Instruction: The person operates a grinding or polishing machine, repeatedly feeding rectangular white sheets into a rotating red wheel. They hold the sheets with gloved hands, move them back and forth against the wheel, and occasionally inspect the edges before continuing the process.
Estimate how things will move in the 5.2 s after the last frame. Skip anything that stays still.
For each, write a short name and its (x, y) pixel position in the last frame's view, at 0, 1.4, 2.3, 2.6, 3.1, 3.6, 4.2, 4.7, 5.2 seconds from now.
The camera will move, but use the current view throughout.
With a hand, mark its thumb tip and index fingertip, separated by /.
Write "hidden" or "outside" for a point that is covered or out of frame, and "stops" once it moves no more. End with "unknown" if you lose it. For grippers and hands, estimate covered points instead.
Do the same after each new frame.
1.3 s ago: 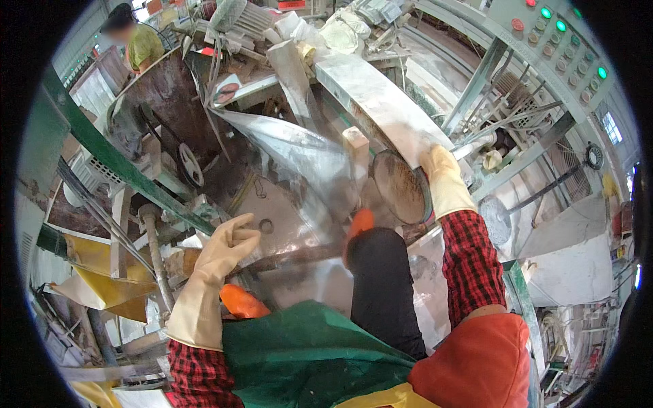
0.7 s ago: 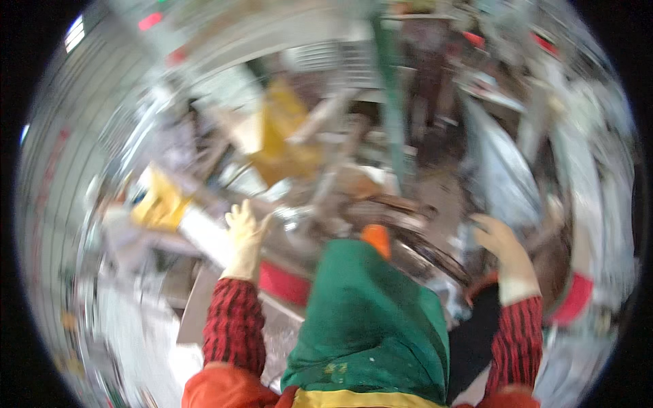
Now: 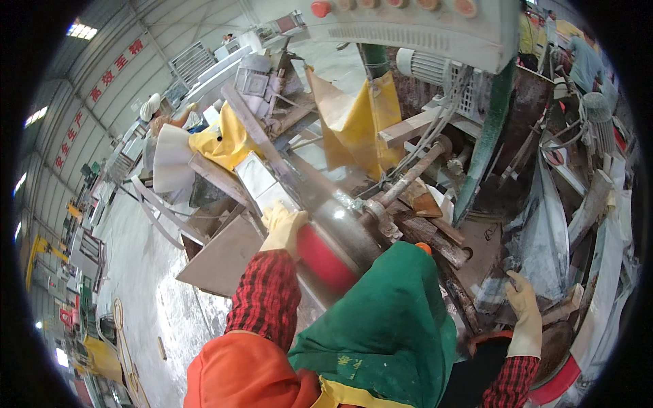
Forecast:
rectangular white tile: (276, 204) (526, 262) (518, 244) (515, 241) (519, 259) (531, 257) (584, 356) (580, 352) (581, 347)
left hand: (303, 217)/(279, 205) (528, 246)/(522, 247) (516, 227)/(514, 235) (515, 228)/(517, 233) (526, 214)/(526, 215) (529, 249)/(528, 238) (506, 276)/(515, 253) stops
right hand: (508, 285)/(510, 272) (540, 282)/(543, 265) (526, 268)/(534, 254) (526, 271)/(528, 257) (529, 288)/(529, 269) (534, 292)/(539, 276) (579, 362)/(581, 364) (571, 362)/(571, 363) (571, 362)/(569, 369)

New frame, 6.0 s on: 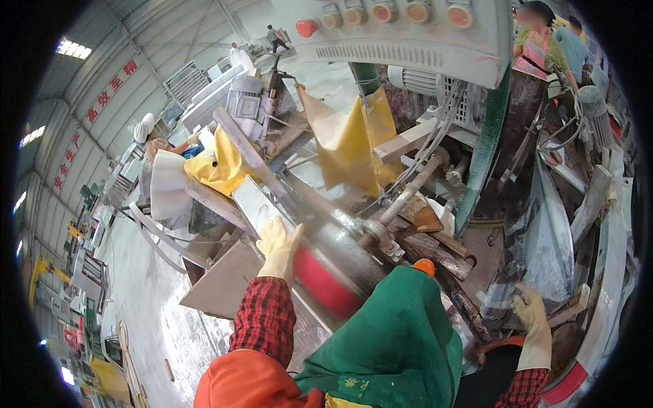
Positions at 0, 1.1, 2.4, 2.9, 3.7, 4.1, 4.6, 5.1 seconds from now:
rectangular white tile: (269, 221) (274, 230) (278, 235) (371, 254) (513, 271) (515, 285) (517, 295) (523, 305)
left hand: (300, 228)/(277, 217) (305, 234)/(283, 220) (316, 243)/(294, 227) (320, 240)/(313, 209) (405, 205)/(403, 184) (210, 182)/(209, 178) (214, 182)/(207, 174) (249, 191)/(231, 181)
right hand: (516, 298)/(518, 286) (516, 302)/(517, 291) (514, 301)/(516, 289) (512, 286)/(511, 277) (523, 276)/(518, 269) (525, 287)/(530, 284) (531, 298)/(539, 291) (537, 314)/(540, 306)

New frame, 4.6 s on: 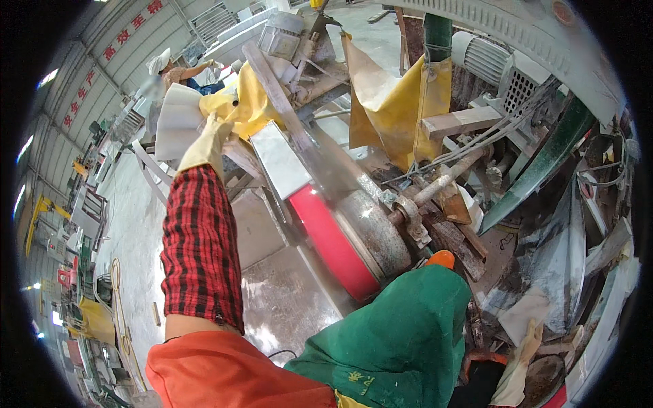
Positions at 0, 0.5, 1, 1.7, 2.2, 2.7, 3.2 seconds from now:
rectangular white tile: (524, 315) (524, 326) (519, 327) (518, 331) (518, 315) (551, 308) (560, 394)
left hand: (233, 124)/(226, 115) (272, 140)/(252, 126) (314, 179)/(295, 169) (321, 183)/(301, 170) (319, 181)/(298, 169) (311, 177)/(294, 160) (379, 194)/(371, 167)
right hand: (534, 321)/(541, 316) (533, 337)/(536, 330) (530, 333)/(531, 325) (529, 335)/(533, 327) (521, 327)/(532, 315) (547, 323)/(560, 311) (558, 397)/(561, 400)

